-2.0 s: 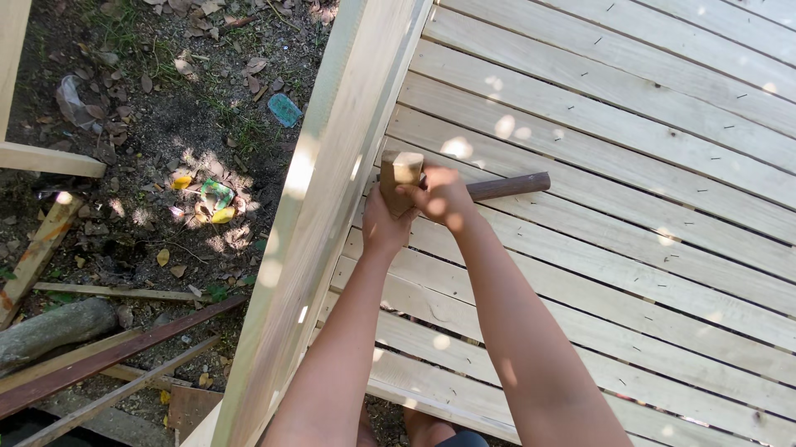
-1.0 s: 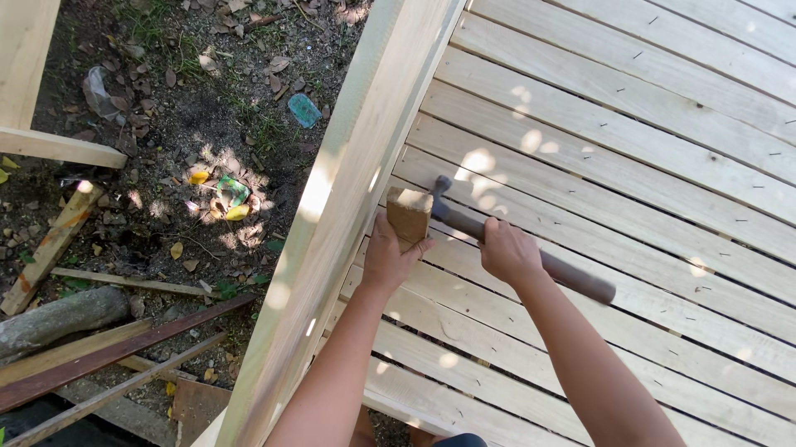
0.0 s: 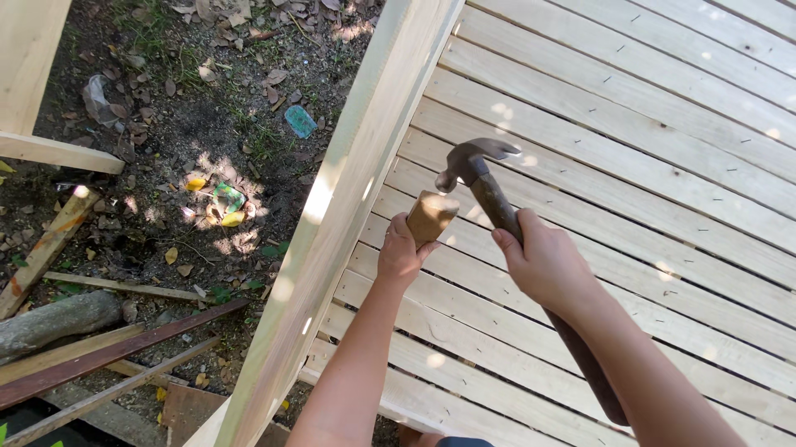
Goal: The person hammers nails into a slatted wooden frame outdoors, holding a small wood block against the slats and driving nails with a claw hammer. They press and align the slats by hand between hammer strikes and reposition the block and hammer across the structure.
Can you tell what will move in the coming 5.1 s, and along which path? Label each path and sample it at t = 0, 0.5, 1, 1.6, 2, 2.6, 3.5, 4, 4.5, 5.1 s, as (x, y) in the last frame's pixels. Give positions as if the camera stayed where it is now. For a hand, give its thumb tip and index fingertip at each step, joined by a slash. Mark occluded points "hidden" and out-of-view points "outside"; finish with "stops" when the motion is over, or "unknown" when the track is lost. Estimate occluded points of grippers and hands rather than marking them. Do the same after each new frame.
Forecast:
claw hammer with wooden handle: (522, 248) (545, 228) (547, 219) (506, 257) (504, 264) (572, 272) (528, 390) outside outside outside
wedge-shaped wood block: (428, 219) (429, 217) (429, 216) (429, 222) (430, 228) (457, 221) (409, 270) (371, 335) (357, 327) (357, 332)
left hand: (440, 239)/(408, 211) (441, 242)/(410, 212) (439, 245)/(408, 213) (437, 249)/(407, 217) (442, 256)/(407, 224) (475, 233)/(444, 208) (412, 268)/(388, 255) (395, 348)/(370, 321) (383, 338)/(356, 314) (381, 342)/(356, 322)
right hand: (491, 228)/(511, 232) (526, 214)/(541, 225) (521, 205)/(535, 217) (482, 237)/(500, 246) (480, 249)/(495, 257) (571, 259)/(557, 269) (509, 380)/(513, 386) (472, 436)/(476, 440) outside/(432, 441) (377, 446)/(399, 441)

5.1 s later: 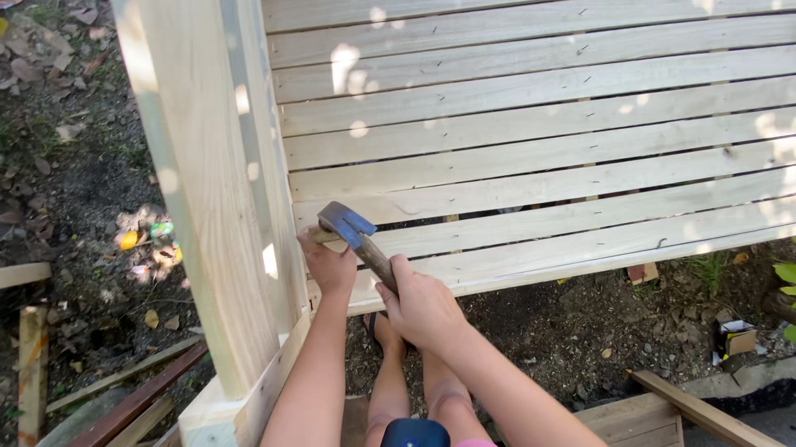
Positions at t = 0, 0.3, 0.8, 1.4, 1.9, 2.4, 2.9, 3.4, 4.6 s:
claw hammer with wooden handle: (392, 279) (396, 284) (408, 278) (398, 268) (396, 253) (393, 229) (395, 216) (379, 236) (389, 198)
wedge-shaped wood block: (326, 236) (324, 240) (339, 253) (341, 242) (339, 221) (334, 218) (341, 219) (335, 220) (335, 209)
left hand: (354, 233)/(319, 228) (350, 238)/(316, 232) (356, 255)/(339, 240) (343, 243)/(340, 230) (353, 228)/(339, 216) (343, 224)/(338, 212) (339, 220)/(341, 214) (351, 231)/(336, 212) (332, 203)/(314, 191)
right hand: (376, 283)/(393, 271) (382, 294)/(398, 282) (389, 285)/(406, 278) (393, 276)/(407, 265) (387, 260)/(402, 250) (383, 243)/(398, 236) (388, 227)/(405, 221) (372, 244)/(389, 238) (380, 211)/(394, 206)

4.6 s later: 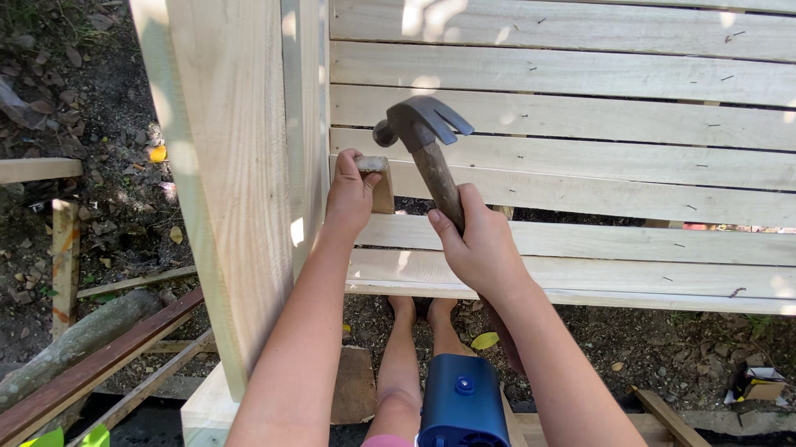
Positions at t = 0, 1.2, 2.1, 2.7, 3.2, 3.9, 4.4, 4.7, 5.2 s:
claw hammer with wooden handle: (451, 209) (487, 224) (488, 117) (472, 136) stops
wedge-shaped wood block: (377, 181) (382, 189) (462, 112) stops
long pale wooden slat: (597, 242) (597, 242) (597, 242) (597, 242) (587, 220) (579, 228) (573, 231) (569, 231) (578, 239)
left hand: (375, 171)/(357, 153) (395, 188)/(367, 172) (393, 151)/(378, 150) (386, 226)/(371, 195) (400, 224)/(393, 194) (403, 218)/(394, 210) (402, 219)/(394, 203) (401, 219)/(394, 206) (398, 225)/(392, 212)
right hand: (433, 213)/(451, 207) (469, 213)/(479, 221) (499, 141)/(493, 98) (403, 226)/(405, 198) (403, 231)/(416, 197) (409, 226)/(425, 205) (408, 225)/(424, 206) (407, 226)/(422, 205) (403, 231)/(418, 211)

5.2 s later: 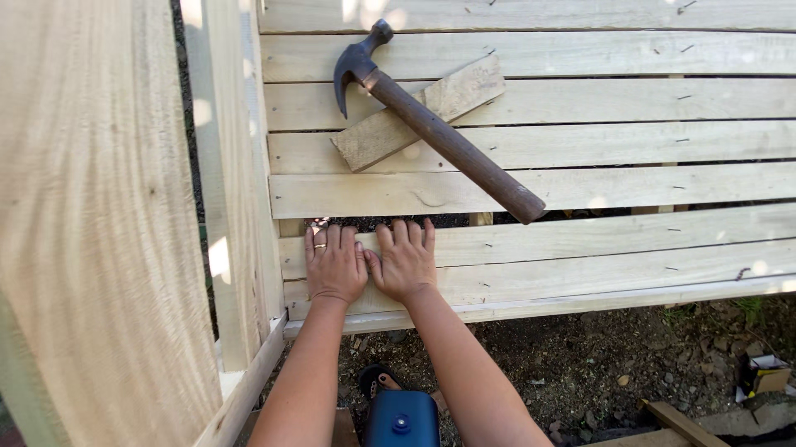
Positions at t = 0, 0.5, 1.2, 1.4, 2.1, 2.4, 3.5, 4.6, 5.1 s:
claw hammer with wooden handle: (434, 130) (434, 130) (434, 130) (434, 130) (434, 130) (434, 130) (412, 141) (390, 245) (357, 256)
long pale wooden slat: (560, 240) (557, 243) (563, 245) (559, 240) (542, 238) (545, 238) (558, 222) stops
left hand: (361, 246)/(352, 232) (357, 251)/(350, 234) (357, 253)/(349, 238) (358, 249)/(351, 234) (361, 243)/(354, 231) (361, 232)/(355, 227) (356, 221)/(350, 219) (360, 244)/(330, 216) (359, 243)/(337, 219)
right hand: (367, 252)/(382, 227) (365, 256)/(380, 235) (365, 258)/(379, 237) (367, 252)/(382, 230) (369, 248)/(380, 224) (371, 248)/(381, 222) (416, 178)/(415, 163) (389, 255)/(402, 253) (356, 269)/(368, 264)

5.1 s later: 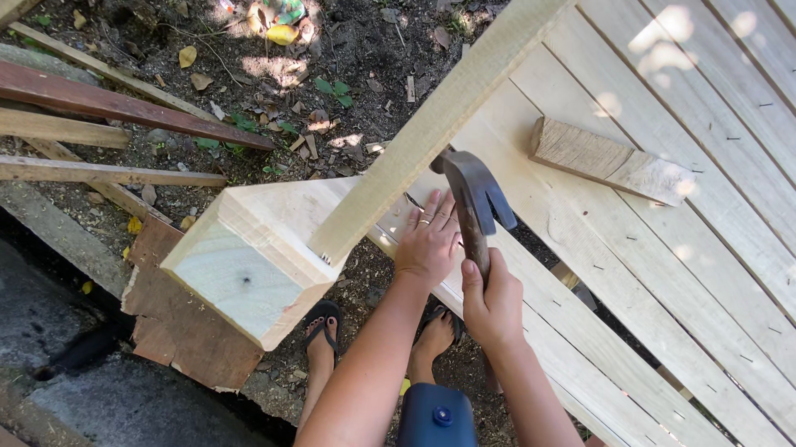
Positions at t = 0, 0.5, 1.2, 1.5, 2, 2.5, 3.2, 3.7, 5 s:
claw hammer with wooden handle: (476, 248) (455, 241) (458, 243) (459, 249) (496, 266) (551, 323) (565, 330) (608, 316) (538, 332)
wedge-shaped wood block: (609, 161) (609, 161) (609, 161) (609, 161) (609, 161) (609, 161) (609, 161) (609, 161) (426, 269)
left hand: (459, 234)/(459, 201) (461, 230)/(463, 193) (457, 233)/(461, 194) (463, 233)/(465, 191) (464, 239)/(464, 204) (436, 262)/(450, 241) (459, 283)/(472, 266) (552, 176)/(527, 113) (429, 295)/(383, 264)
right hand: (462, 255)/(467, 258) (452, 251)/(460, 260) (450, 250)/(458, 265) (449, 250)/(462, 264) (482, 266)/(488, 284) (529, 325)/(537, 334) (537, 343)/(544, 333) (575, 343)/(581, 333) (509, 355)/(516, 341)

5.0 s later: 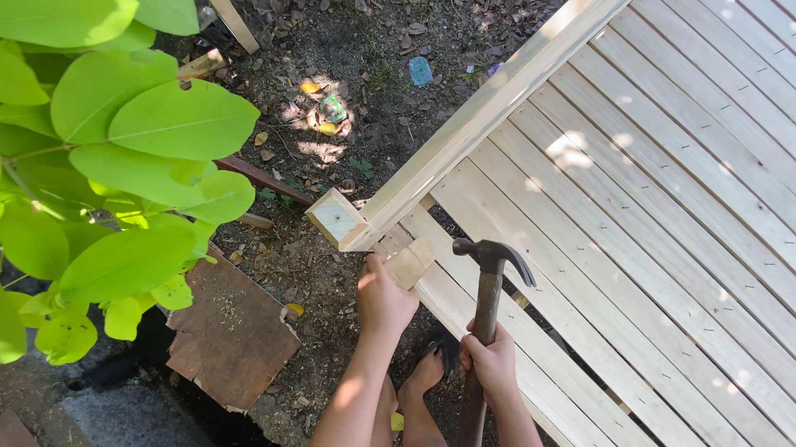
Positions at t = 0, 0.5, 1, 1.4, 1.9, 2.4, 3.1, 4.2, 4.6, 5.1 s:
claw hammer with wooden handle: (484, 323) (495, 331) (504, 326) (505, 321) (507, 330) (493, 334) (416, 294) (446, 323) (504, 346) (584, 291)
wedge-shaped wood block: (408, 263) (417, 262) (449, 247) (447, 247) (437, 250) (437, 250) (437, 250) (437, 250) (437, 250) (518, 183)
left hand: (411, 286)/(384, 264) (431, 271)/(396, 241) (468, 261)/(435, 231) (466, 259)/(434, 230) (403, 296)/(383, 271) (390, 293)/(383, 274) (365, 304)/(358, 285) (373, 298)/(370, 281) (453, 284)/(413, 240) (537, 199)/(502, 194)
right hand: (464, 338)/(470, 330) (476, 344)/(481, 337) (492, 329)/(495, 344) (487, 316)/(492, 327) (498, 341)/(491, 352) (481, 340)/(476, 353) (411, 278)/(414, 289) (440, 327)/(443, 335) (501, 359)/(489, 351) (566, 298)/(564, 299)

